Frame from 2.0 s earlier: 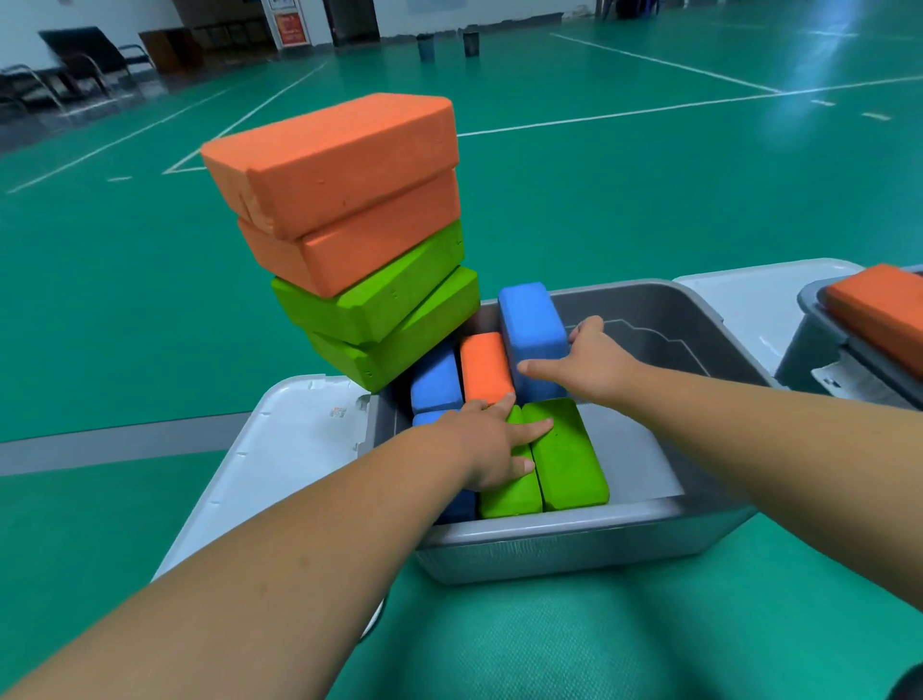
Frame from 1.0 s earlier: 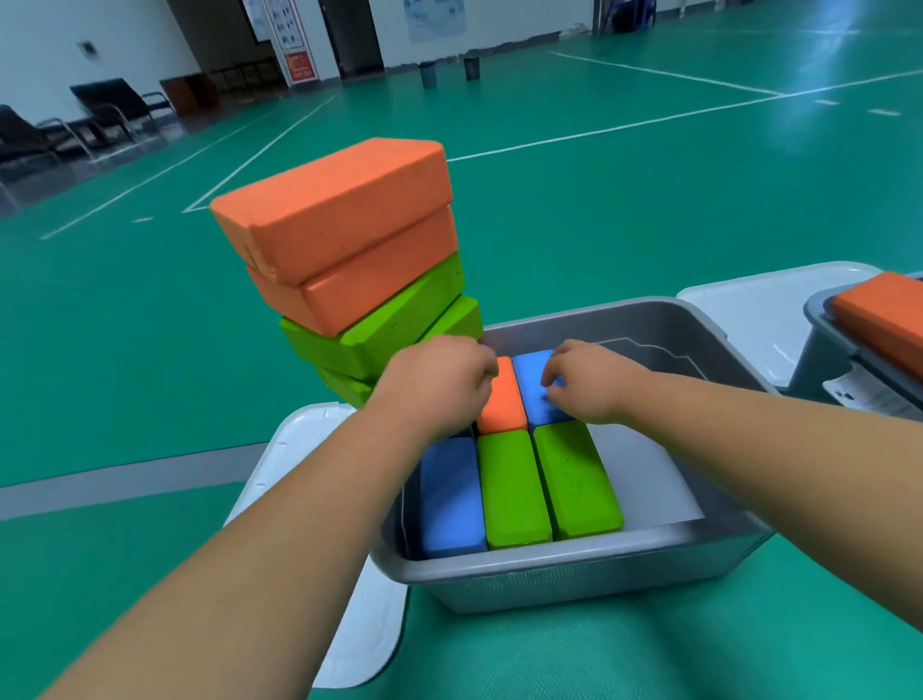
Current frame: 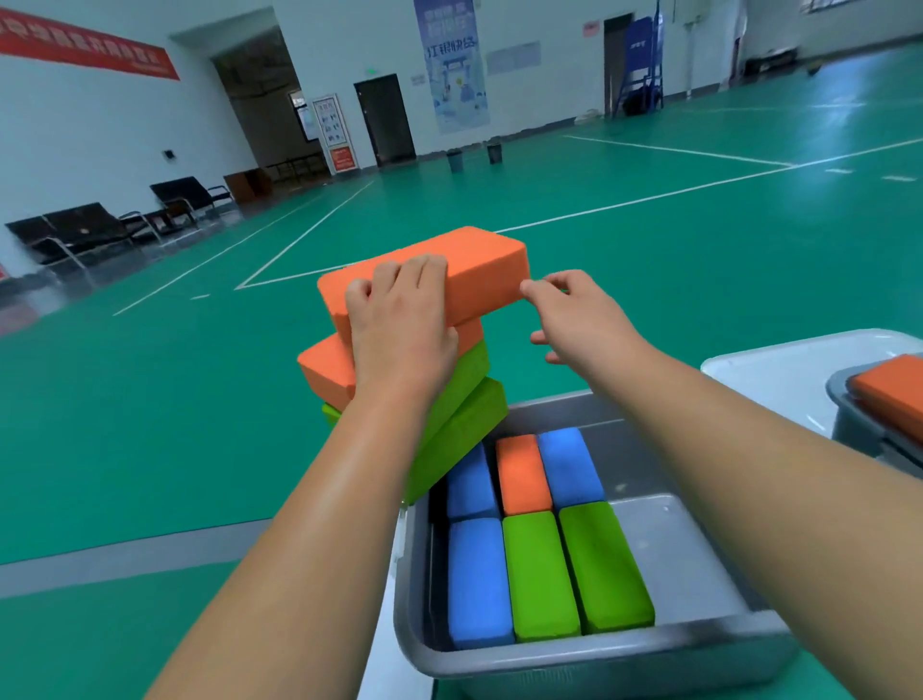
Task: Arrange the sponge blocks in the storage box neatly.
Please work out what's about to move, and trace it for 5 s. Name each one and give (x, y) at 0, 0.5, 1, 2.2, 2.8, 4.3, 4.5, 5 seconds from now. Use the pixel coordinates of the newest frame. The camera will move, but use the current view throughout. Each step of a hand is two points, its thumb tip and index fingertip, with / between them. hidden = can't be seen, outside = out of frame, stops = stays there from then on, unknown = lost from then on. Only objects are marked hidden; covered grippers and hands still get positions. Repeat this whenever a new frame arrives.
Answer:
orange sponge block: (430, 283) (618, 305) (679, 468) (666, 553) stops
orange sponge block: (339, 368) (339, 368) (339, 368) (398, 352) (395, 346) (624, 397) (632, 405) (604, 443)
left hand: (446, 330)/(438, 268) (637, 368)/(615, 294) (615, 534)/(586, 466) (418, 372)/(410, 339) (428, 378)/(409, 343) (593, 538)/(610, 504) (595, 538)/(615, 505) (589, 521)/(599, 496)
right hand: (520, 276)/(533, 287) (697, 258)/(694, 282) (666, 405)/(698, 391) (599, 443)/(615, 460) (579, 410)/(582, 422) (615, 357)/(648, 317) (617, 367)/(649, 326) (616, 458)/(614, 442)

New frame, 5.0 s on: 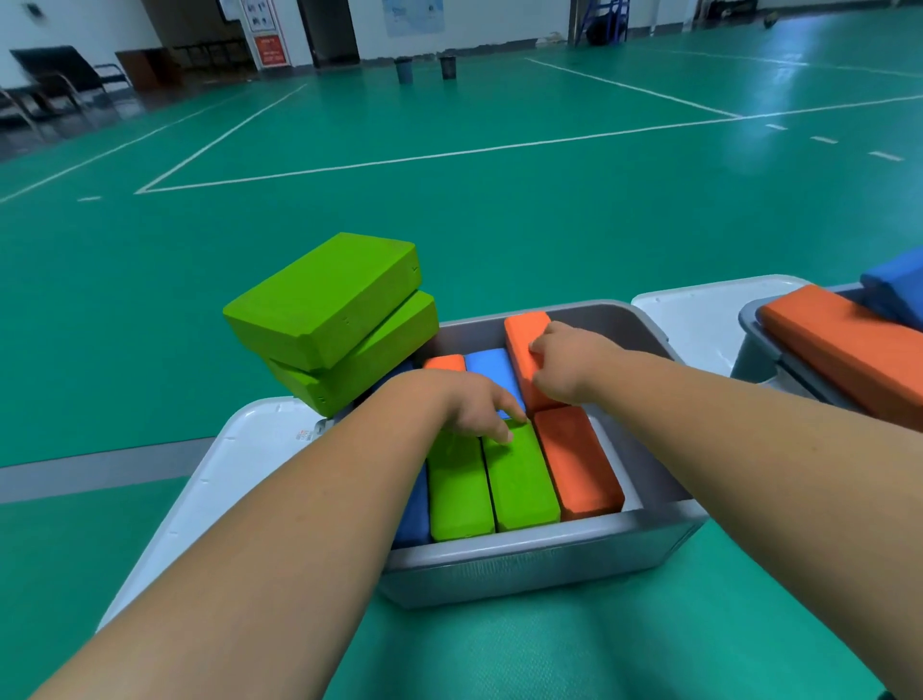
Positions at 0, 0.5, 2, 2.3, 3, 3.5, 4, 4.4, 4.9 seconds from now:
orange sponge block: (531, 358) (548, 357) (551, 374) stops
green sponge block: (326, 299) (326, 299) (326, 299) (326, 299) (310, 289) (419, 253) (672, 314) (679, 399) (633, 426)
left hand: (510, 433)/(522, 411) (551, 432)/(530, 343) (555, 433)/(526, 411) (481, 343)/(485, 342) (338, 368)/(330, 271) (432, 336)/(426, 242) (601, 434)/(578, 380) (586, 468)/(558, 400) (558, 459)/(552, 391)
right hand: (541, 374)/(541, 360) (586, 380)/(546, 344) (585, 396)/(565, 378) (559, 341)/(543, 340) (469, 326)/(454, 332) (504, 218)/(546, 224) (685, 234)/(714, 221) (634, 338)/(655, 305) (597, 402)/(630, 357)

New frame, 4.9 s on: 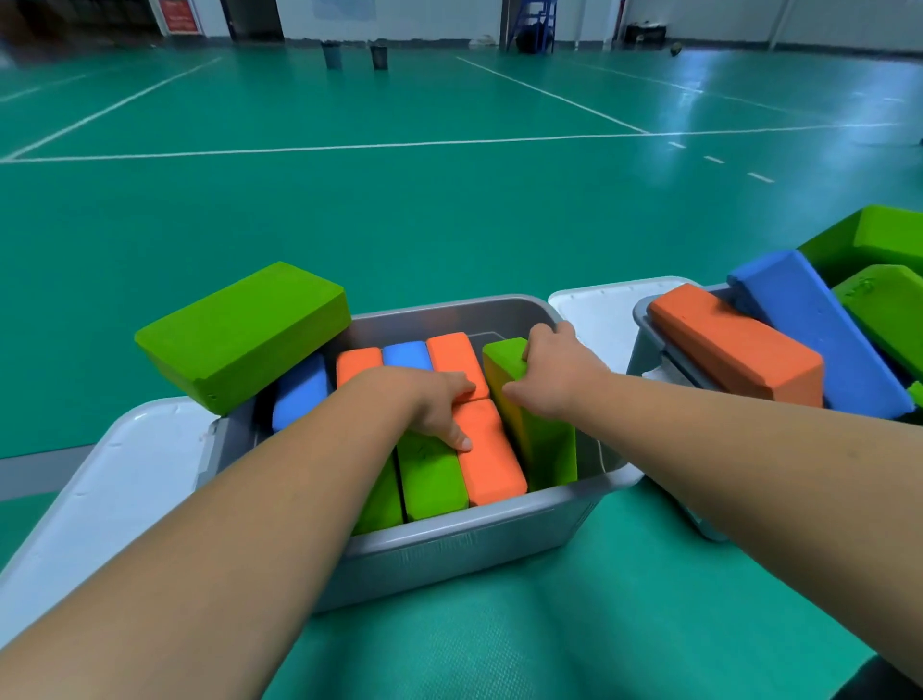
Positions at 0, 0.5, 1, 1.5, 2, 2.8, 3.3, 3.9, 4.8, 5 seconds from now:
green sponge block: (529, 411) (539, 434) (539, 443) (539, 435) stops
green sponge block: (245, 333) (245, 333) (245, 333) (245, 333) (256, 323) (441, 284) (533, 282) (509, 316) (491, 353) (486, 347)
left hand: (466, 448)/(464, 382) (478, 437)/(472, 381) (468, 435)/(467, 385) (398, 356)/(397, 359) (264, 365)/(241, 296) (437, 354)/(421, 265) (482, 432)/(457, 367) (470, 438)/(453, 374) (461, 438)/(452, 378) (446, 411)/(441, 388)
right hand: (501, 390)/(533, 347) (526, 428)/(559, 423) (517, 456)/(519, 382) (491, 386)/(512, 391) (430, 345)/(435, 338) (475, 236)/(499, 250) (544, 232)/(575, 220) (502, 295)/(534, 264) (494, 379)/(514, 386) (479, 371)/(492, 371)

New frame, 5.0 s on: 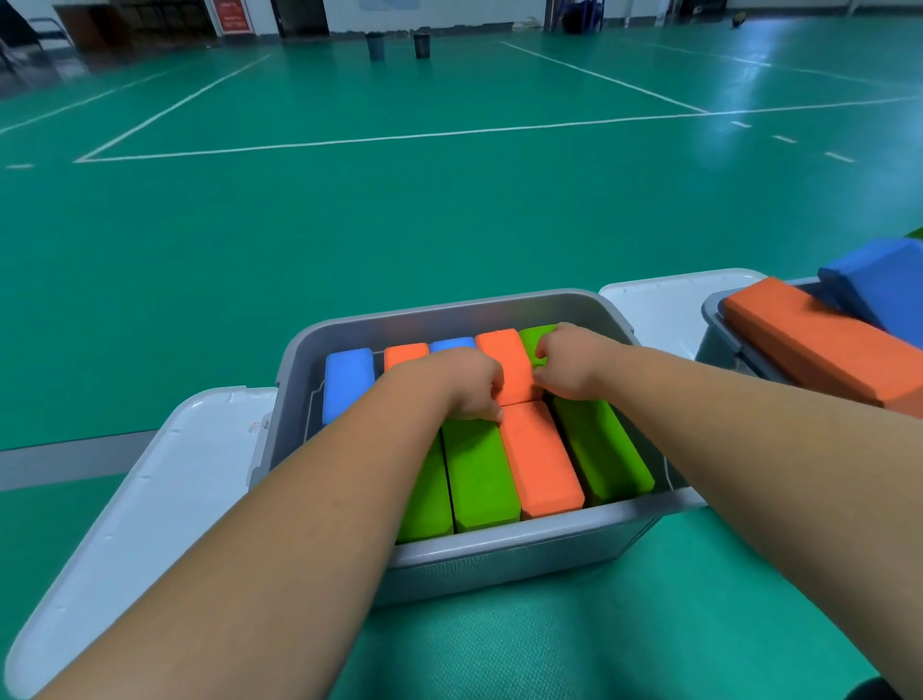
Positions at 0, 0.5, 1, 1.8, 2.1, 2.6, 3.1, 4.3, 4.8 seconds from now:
blue sponge block: (877, 286) (877, 286) (877, 286) (877, 286) (877, 286) outside outside outside outside
left hand: (500, 412)/(493, 387) (508, 445)/(476, 406) (633, 519)/(616, 488) outside/(909, 223) outside/(893, 230) outside/(871, 243) outside/(852, 271) (898, 260)/(855, 296) (912, 233)/(874, 256)
right hand: (535, 371)/(547, 370) (526, 359)/(519, 357) (759, 440)/(729, 439) outside outside outside outside outside outside

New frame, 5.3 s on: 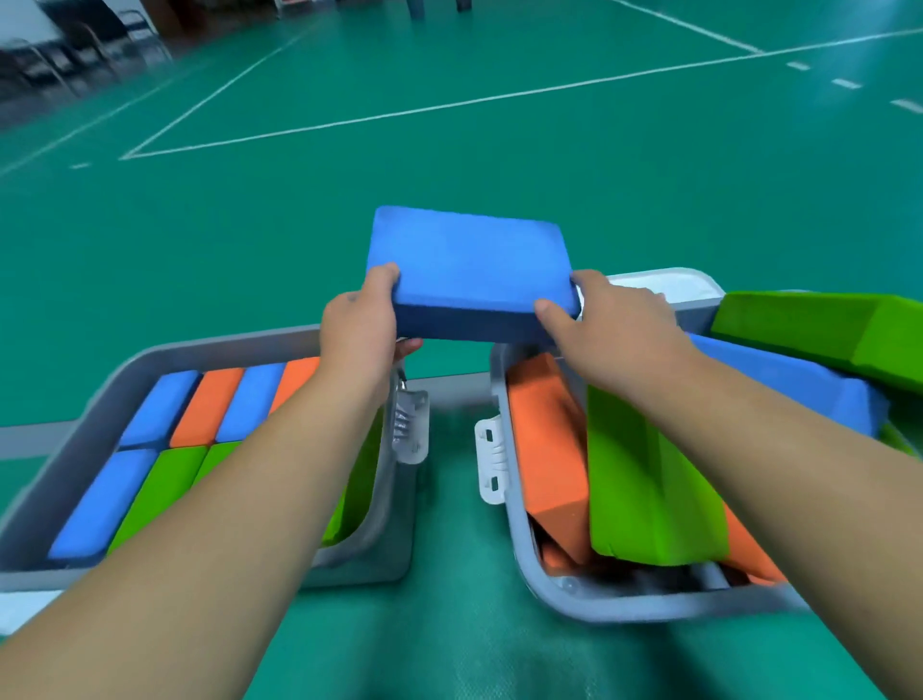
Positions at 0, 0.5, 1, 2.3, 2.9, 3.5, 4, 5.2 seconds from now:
blue sponge block: (470, 271) (426, 336) stops
green sponge block: (649, 476) (649, 476) (649, 476) (602, 252) (492, 221) (420, 287) (432, 285) (432, 285)
orange sponge block: (551, 450) (551, 450) (551, 450) (551, 450) (551, 450) (551, 450) (551, 450) (568, 471)
left hand: (395, 271)/(396, 295) (363, 341)/(358, 367) (523, 350)/(523, 365) (557, 231)/(480, 235) (411, 238)/(384, 276) (361, 298)/(342, 331) (491, 327)/(496, 318) (595, 500)/(548, 423)
right hand: (542, 302)/(579, 283) (517, 371)/(516, 343) (621, 328)/(604, 321) (649, 269)/(669, 258) (567, 264)/(602, 244) (499, 291)/(519, 262) (571, 326)/(558, 317) (677, 404)/(634, 415)

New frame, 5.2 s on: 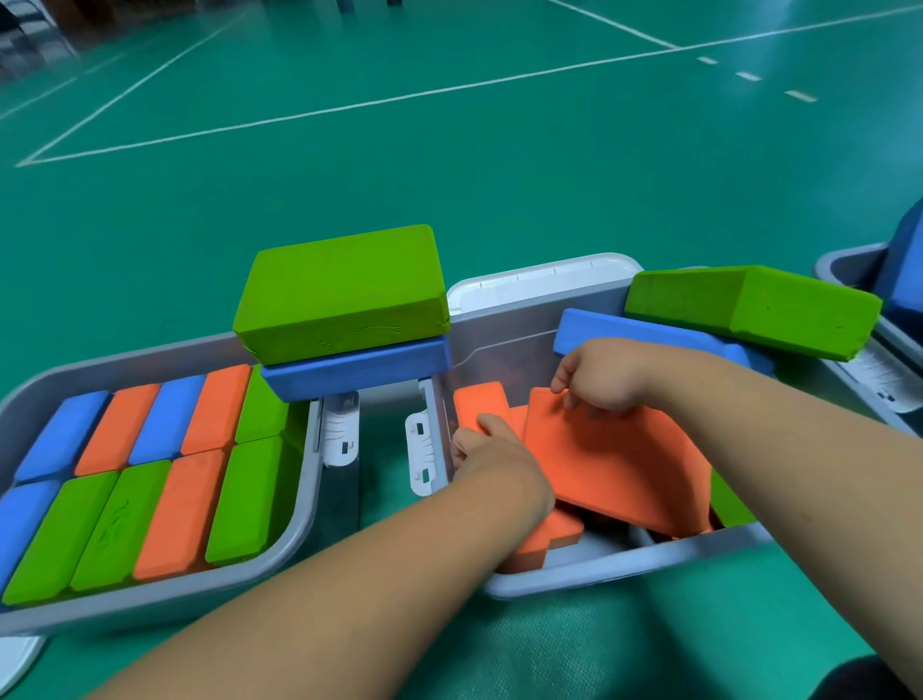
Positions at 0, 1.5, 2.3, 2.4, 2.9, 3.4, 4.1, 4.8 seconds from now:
orange sponge block: (498, 455) (562, 146) (367, 175) (341, 197) (315, 230) (306, 237) stops
left hand: (524, 480)/(477, 410) (516, 241)/(470, 118) (294, 271)/(286, 166) (272, 289)/(268, 195) (307, 305)/(294, 232) (512, 363)/(519, 345) (596, 376)/(589, 334) (611, 346)/(605, 303)
right hand: (591, 380)/(555, 394) (620, 70)/(679, 72) (427, 201)/(478, 184) (409, 232)/(440, 210) (427, 285)/(449, 261) (609, 340)/(624, 321) (693, 311)/(698, 266) (759, 317)/(772, 297)

